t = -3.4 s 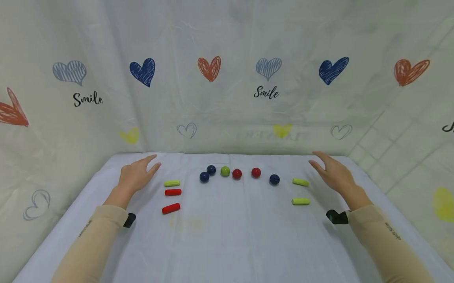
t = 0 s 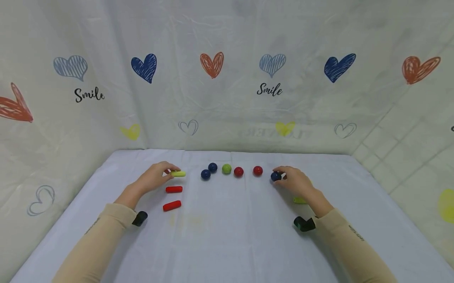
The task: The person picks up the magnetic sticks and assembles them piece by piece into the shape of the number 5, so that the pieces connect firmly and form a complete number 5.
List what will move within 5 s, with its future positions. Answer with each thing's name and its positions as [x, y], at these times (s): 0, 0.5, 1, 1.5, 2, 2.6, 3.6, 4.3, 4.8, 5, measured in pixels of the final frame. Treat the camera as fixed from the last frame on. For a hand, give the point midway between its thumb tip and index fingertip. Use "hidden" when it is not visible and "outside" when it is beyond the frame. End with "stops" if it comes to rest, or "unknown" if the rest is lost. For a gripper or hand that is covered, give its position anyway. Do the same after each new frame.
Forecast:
yellow-green magnetic stick: [178, 174] [189, 176] [201, 174] [217, 178] [231, 181] [238, 181] stops
dark blue magnetic ball: [276, 177] [273, 177] [269, 178] [261, 176] [258, 179] [256, 181] stops
left hand: [182, 175] [193, 177] [205, 176] [221, 179] [236, 182] [242, 182] [245, 182] [232, 172] [211, 163] [208, 165]
right hand: [280, 178] [279, 178] [274, 179] [266, 177] [263, 180] [261, 184] stops

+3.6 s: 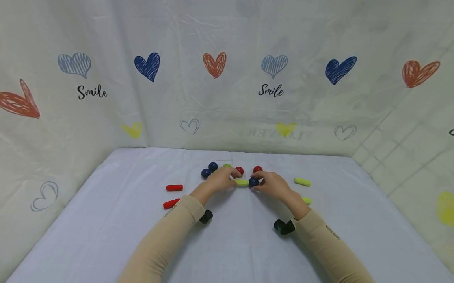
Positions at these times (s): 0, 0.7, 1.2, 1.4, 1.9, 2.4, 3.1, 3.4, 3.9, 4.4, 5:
dark blue magnetic ball: [206, 173] [206, 173] [206, 173] [206, 173] [206, 174] [206, 173] [204, 175] [208, 177] [214, 180] [219, 183] [220, 184]
left hand: [245, 182] [232, 171] [212, 163] [209, 165] [212, 172] [212, 175] [212, 176] [216, 179] [222, 183] [227, 185] [228, 186]

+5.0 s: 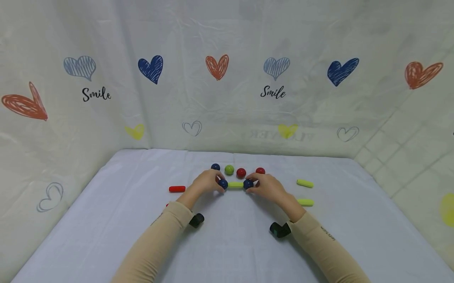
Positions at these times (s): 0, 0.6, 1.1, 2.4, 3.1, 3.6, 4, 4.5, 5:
red magnetic stick: [177, 189] [177, 189] [177, 189] [177, 189] [178, 188] [188, 183] [201, 185] [213, 192] [218, 194]
left hand: [230, 187] [230, 187] [228, 185] [189, 182] [181, 192] [191, 188] [204, 191] [218, 196] [224, 199]

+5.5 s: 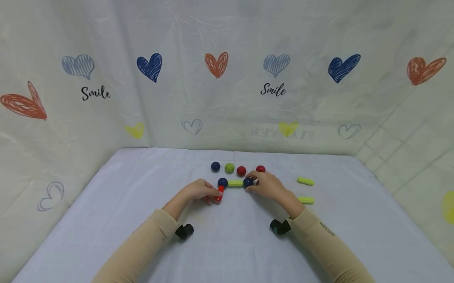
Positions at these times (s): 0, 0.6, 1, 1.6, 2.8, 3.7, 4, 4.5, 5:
red magnetic ball: [260, 169] [260, 169] [260, 169] [260, 169] [262, 170] [253, 179] [244, 185] [232, 198] [224, 205]

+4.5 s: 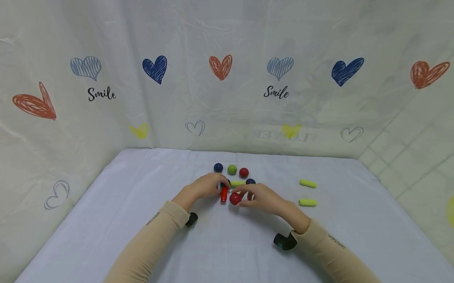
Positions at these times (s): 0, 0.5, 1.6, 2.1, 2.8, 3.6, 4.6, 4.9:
red magnetic ball: [235, 199] [226, 206] stops
yellow-green magnetic stick: [308, 183] [308, 183] [308, 183] [308, 183] [308, 183] [308, 183] [294, 177] [280, 180]
left hand: [231, 191] [230, 191] [231, 192] [231, 192] [230, 193] [229, 195] [232, 208] [232, 208]
right hand: [241, 200] [233, 209] [229, 210] [229, 208] [276, 185] [312, 182] [297, 178] [284, 181]

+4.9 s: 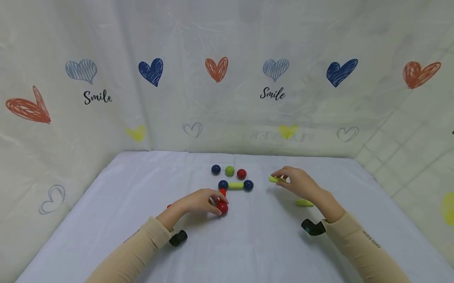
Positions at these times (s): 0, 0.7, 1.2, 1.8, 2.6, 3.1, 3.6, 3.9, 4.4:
yellow-green magnetic stick: [277, 180] [257, 191] [246, 202] [239, 209] stops
right hand: [281, 181] [261, 193] [250, 204] [242, 211] [241, 210] [250, 182] [250, 173] stops

